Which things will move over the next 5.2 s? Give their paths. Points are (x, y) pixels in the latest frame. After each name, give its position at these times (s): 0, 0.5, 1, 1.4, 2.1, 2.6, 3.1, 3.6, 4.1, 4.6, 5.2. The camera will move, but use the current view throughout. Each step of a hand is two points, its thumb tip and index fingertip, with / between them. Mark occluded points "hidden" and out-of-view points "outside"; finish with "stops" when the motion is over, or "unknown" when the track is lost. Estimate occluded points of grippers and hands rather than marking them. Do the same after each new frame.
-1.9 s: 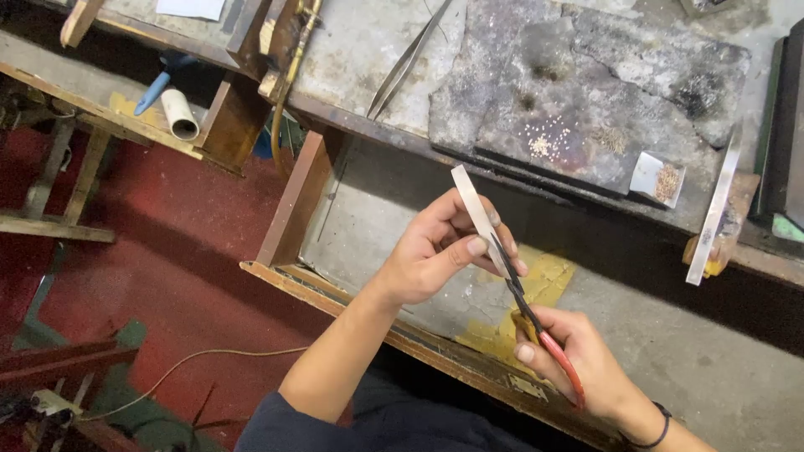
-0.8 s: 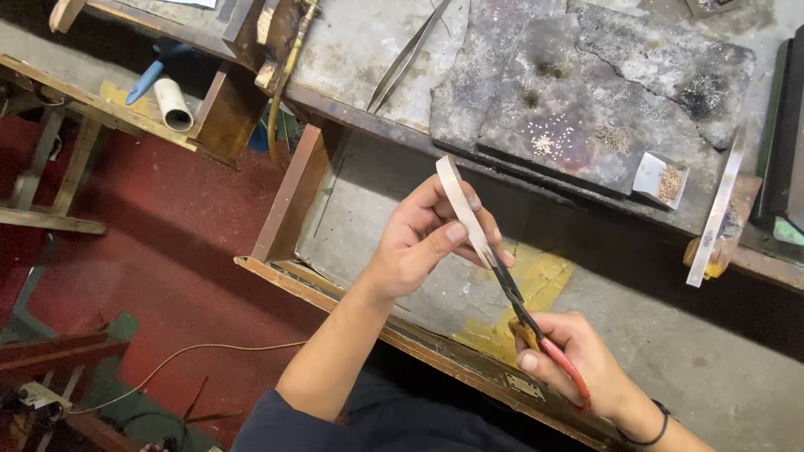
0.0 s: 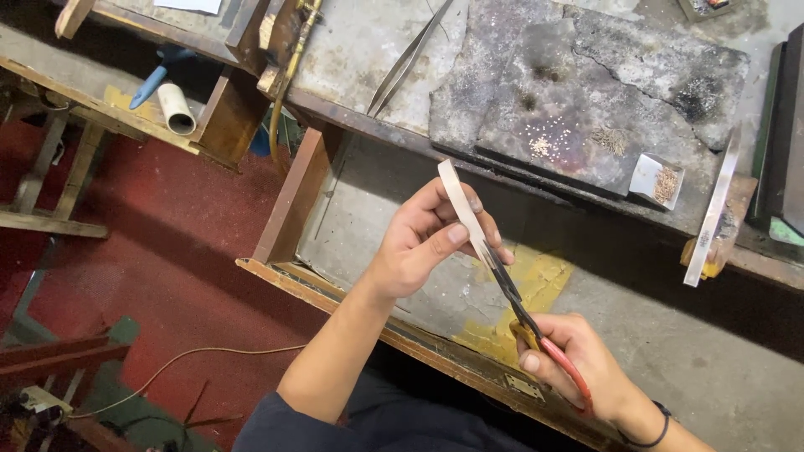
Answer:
left hand: (465, 228)/(475, 213) (468, 230)/(476, 213) (470, 234)/(478, 215) (468, 235)/(476, 217) (468, 235)/(476, 218) (470, 233)/(478, 216) (473, 236)/(483, 220) (471, 236)/(482, 220) (481, 242)/(492, 225) stops

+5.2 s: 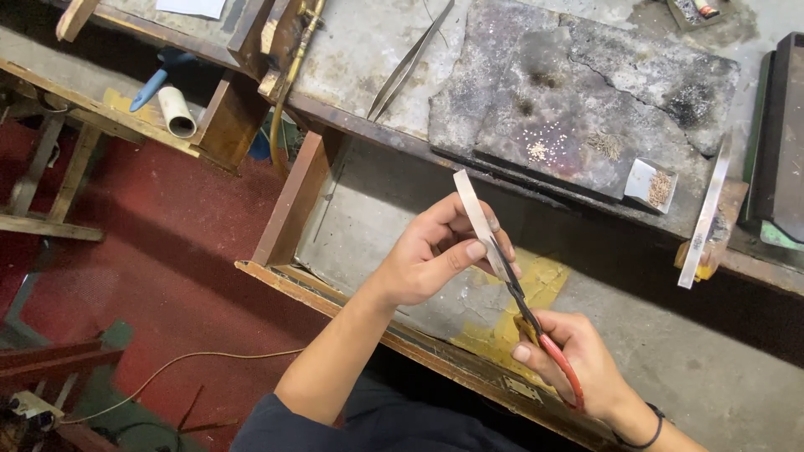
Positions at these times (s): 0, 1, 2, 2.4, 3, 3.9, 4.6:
curved silver metal strip: (477, 217) (455, 215) stops
left hand: (482, 246)/(494, 228) (456, 230)/(467, 214) (464, 231)/(471, 217) stops
right hand: (509, 347)/(543, 357) (515, 357)/(518, 357) (518, 357)/(529, 364) (522, 361)/(530, 367) (513, 357)/(533, 364) (510, 358)/(544, 364) (513, 354)/(534, 362)

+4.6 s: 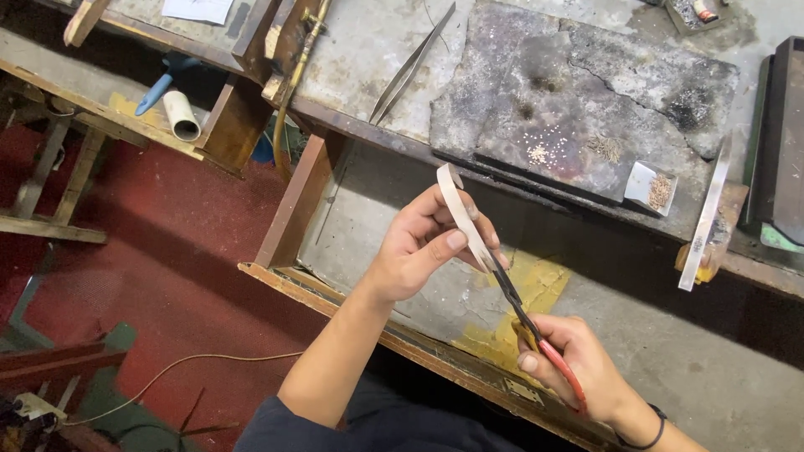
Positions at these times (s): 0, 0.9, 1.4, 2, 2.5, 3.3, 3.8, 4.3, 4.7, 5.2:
curved silver metal strip: (461, 216) (463, 216) (469, 219) (472, 221) (476, 222) (472, 218) (419, 198) (459, 258) (460, 270) (449, 291)
red and yellow handled scissors: (525, 321) (526, 320) (528, 320) (527, 318) (529, 319) (526, 319) (553, 315) (608, 287) (609, 280) (619, 267)
left hand: (465, 235)/(472, 220) (468, 237)/(475, 222) (472, 243)/(482, 227) (476, 244)/(485, 230) (481, 247)/(490, 233) (476, 245)/(487, 226) (435, 225)/(441, 199) (490, 287)/(489, 271) (496, 311)/(493, 263) (535, 288)/(502, 301)
right hand: (514, 355)/(535, 364) (511, 353)/(535, 359) (513, 353)/(543, 361) (511, 352)/(539, 358) (510, 349)/(544, 358) (514, 355)/(525, 351) (521, 341)/(551, 344) (521, 305)/(553, 307) (518, 306)/(550, 311) (539, 303)/(571, 304)

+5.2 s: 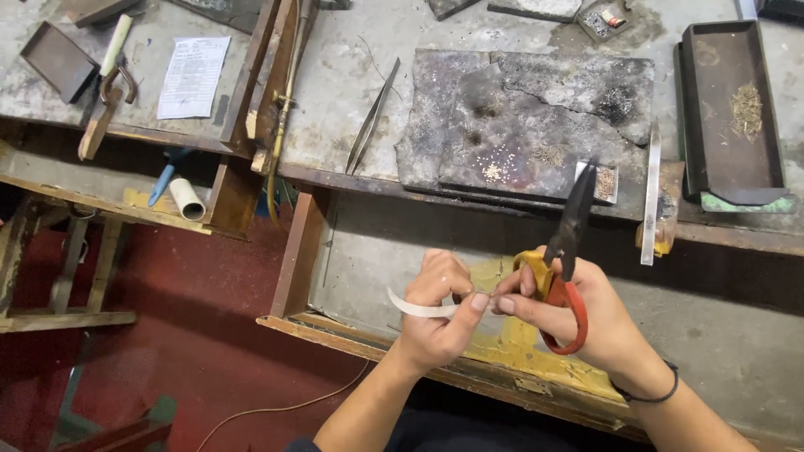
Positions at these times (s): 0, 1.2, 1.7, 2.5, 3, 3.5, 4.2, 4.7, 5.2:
curved silver metal strip: (422, 310) (408, 201) (438, 268) (430, 239) (426, 186) (430, 184) (438, 196) stops
red and yellow handled scissors: (560, 261) (532, 259) (579, 240) (574, 189) (532, 244) (522, 249) (525, 255) (520, 259) (522, 266)
left hand: (483, 294)/(465, 309) (448, 181)/(444, 183) (493, 240)/(488, 244) (481, 206)/(482, 219) (467, 164)/(464, 164) (472, 165)/(468, 169) (481, 181)/(475, 183) stops
right hand: (503, 304)/(529, 300) (505, 276)/(518, 283) (505, 263)/(533, 264) (502, 214)/(525, 219) (518, 273)/(532, 268) (508, 278)/(526, 281) (507, 279)/(524, 282) (503, 283)/(533, 293) (502, 285)/(532, 295)

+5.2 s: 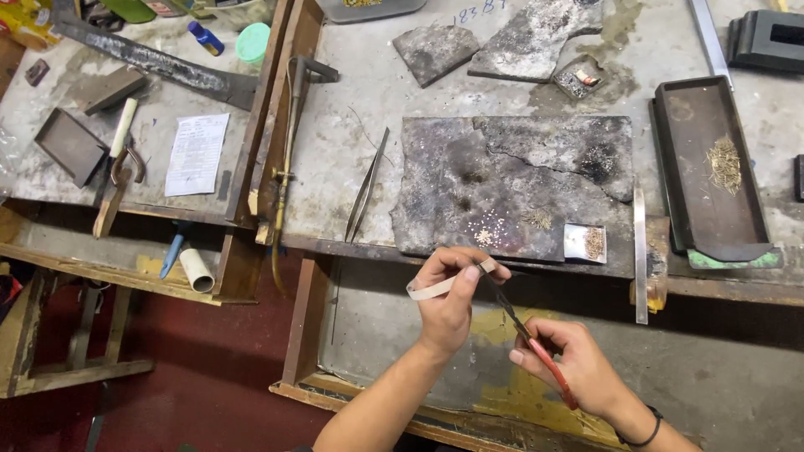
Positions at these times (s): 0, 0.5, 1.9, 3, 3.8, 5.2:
red and yellow handled scissors: (524, 333) (523, 324) (521, 321) (518, 312) stops
left hand: (476, 269)/(472, 272) (475, 261)/(470, 263) (474, 259)/(471, 260) (470, 254)/(467, 257) (471, 252)/(465, 256) (489, 251)/(484, 259)
right hand: (506, 354)/(536, 362) (508, 347)/(537, 357) (505, 343)/(532, 353) (505, 336)/(520, 344) (501, 335)/(524, 346) (501, 331)/(529, 353)

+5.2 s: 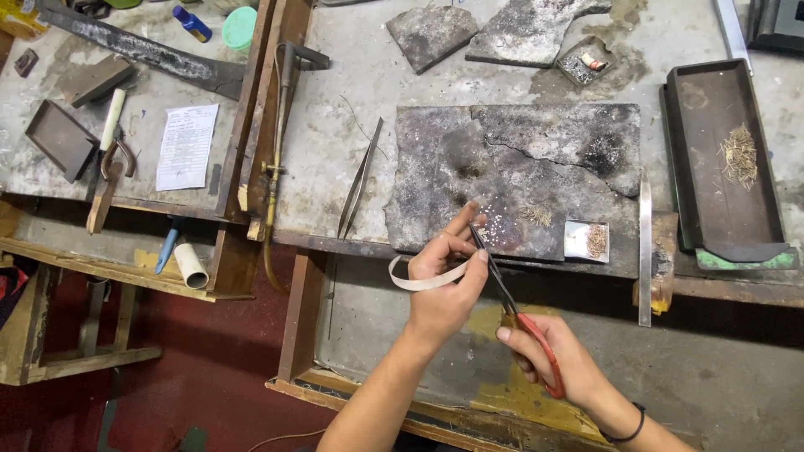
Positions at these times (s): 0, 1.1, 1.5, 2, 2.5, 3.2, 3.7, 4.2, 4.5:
left hand: (483, 252)/(477, 261) (467, 251)/(463, 257) (465, 257)/(459, 262) (471, 257)/(468, 262) (469, 258)/(467, 256) (469, 254)/(467, 252) (467, 244)/(466, 248) (484, 244)/(478, 251) (483, 247)/(478, 257)
right hand: (497, 331)/(526, 354) (497, 339)/(519, 354) (489, 347)/(516, 356) (495, 346)/(525, 358) (499, 347)/(512, 357) (497, 338)/(525, 355) (496, 330)/(535, 351) stops

